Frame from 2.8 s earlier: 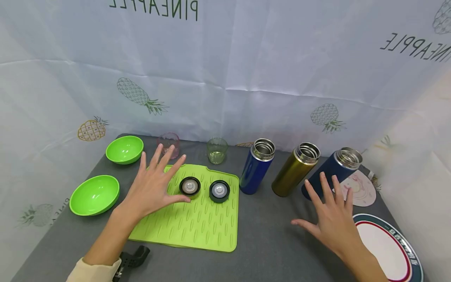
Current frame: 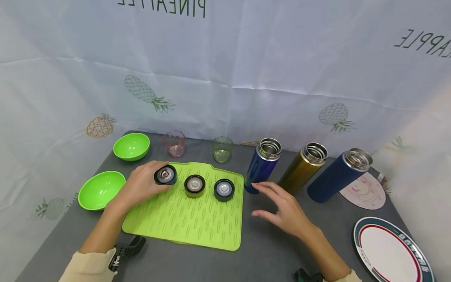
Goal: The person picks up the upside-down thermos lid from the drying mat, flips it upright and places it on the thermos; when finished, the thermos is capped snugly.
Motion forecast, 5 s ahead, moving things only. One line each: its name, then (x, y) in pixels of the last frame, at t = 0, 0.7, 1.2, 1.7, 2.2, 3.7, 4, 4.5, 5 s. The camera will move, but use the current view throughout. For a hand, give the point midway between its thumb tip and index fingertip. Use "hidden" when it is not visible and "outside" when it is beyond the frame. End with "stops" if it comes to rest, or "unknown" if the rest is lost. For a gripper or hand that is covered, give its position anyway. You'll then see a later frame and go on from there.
blue thermos lid with black top: (166, 175) (198, 178) (217, 185) (226, 186) (230, 187) stops
left hand: (167, 176) (201, 180) (219, 187) (228, 190) (227, 187) (224, 189) (223, 189) (226, 188) (228, 190)
right hand: (253, 203) (245, 199) (235, 192) (233, 190) (237, 192) stops

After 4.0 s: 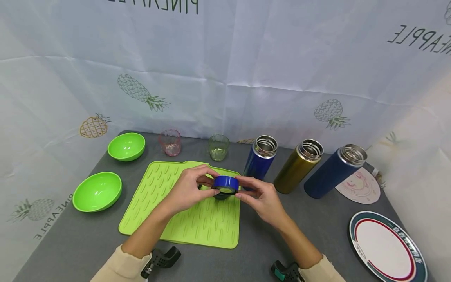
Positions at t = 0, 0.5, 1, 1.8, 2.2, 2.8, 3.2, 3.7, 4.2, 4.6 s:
blue thermos lid with black top: (226, 185) (227, 184) (225, 187) (221, 161) (223, 160) (231, 150) (232, 143) (240, 141) (239, 144) (239, 145)
glossy blue thermos: (259, 161) (259, 161) (259, 161) (259, 161) (259, 161) (258, 163) (257, 160) (252, 162) stops
left hand: (219, 188) (223, 186) (225, 189) (222, 164) (224, 162) (233, 153) (233, 145) (242, 143) (242, 146) (242, 148)
right hand: (235, 190) (236, 189) (234, 190) (268, 166) (270, 164) (258, 164) (257, 161) (251, 162) (250, 164) (249, 165)

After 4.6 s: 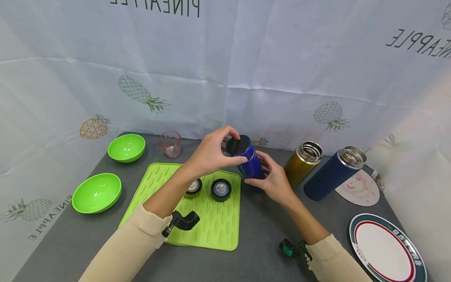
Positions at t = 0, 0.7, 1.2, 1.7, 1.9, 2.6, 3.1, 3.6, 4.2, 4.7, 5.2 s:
left hand: (243, 150) (238, 151) (240, 151) (241, 155) (245, 154) (247, 154) (246, 152) (243, 160) (248, 155) (249, 153) (246, 158)

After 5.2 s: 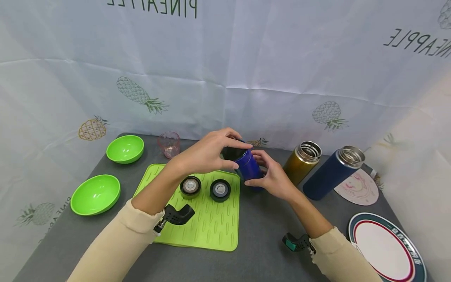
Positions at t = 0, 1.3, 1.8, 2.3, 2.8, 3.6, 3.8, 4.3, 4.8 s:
blue thermos lid with black top: (235, 153) (234, 150) (230, 155) (229, 157) (232, 156) (260, 144) (262, 144) stops
left hand: (244, 158) (246, 154) (241, 163) (239, 168) (243, 163) (210, 153) (199, 159) (190, 177) (189, 187)
right hand: (247, 168) (245, 169) (244, 170) (245, 171) (246, 169) (256, 165) stops

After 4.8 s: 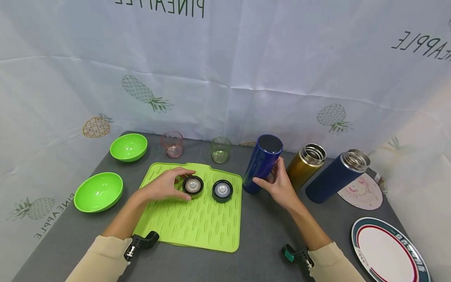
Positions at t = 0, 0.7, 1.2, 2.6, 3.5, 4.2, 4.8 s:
gold thermos lid with silver top: (193, 186) (193, 185) (202, 173) (240, 185) (245, 183) (243, 182) (242, 179)
left hand: (192, 187) (193, 189) (202, 175) (242, 188) (237, 181) stops
right hand: (262, 166) (268, 169) (283, 173) (250, 192) (252, 190) (254, 191) (252, 183)

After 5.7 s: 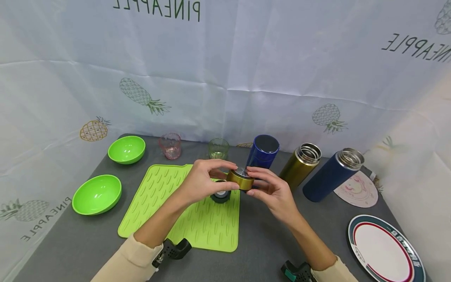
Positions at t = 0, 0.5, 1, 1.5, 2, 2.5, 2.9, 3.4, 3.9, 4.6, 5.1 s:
gold thermos lid with silver top: (240, 179) (241, 179) (240, 182) (237, 180) (234, 181) (234, 182) (234, 182) (235, 181) (245, 177) (278, 174) (283, 178)
gold thermos: (298, 168) (298, 168) (298, 168) (298, 168) (298, 168) (298, 168) (298, 168) (295, 170) (295, 176) (296, 194) (294, 199)
left hand: (238, 180) (240, 183) (240, 188) (238, 186) (234, 187) (234, 189) (235, 189) (235, 188) (246, 185) (277, 186) (283, 190)
right hand: (248, 186) (248, 188) (247, 191) (259, 189) (314, 172) (311, 171) (302, 170) (301, 171) (301, 176) (298, 191) (295, 196)

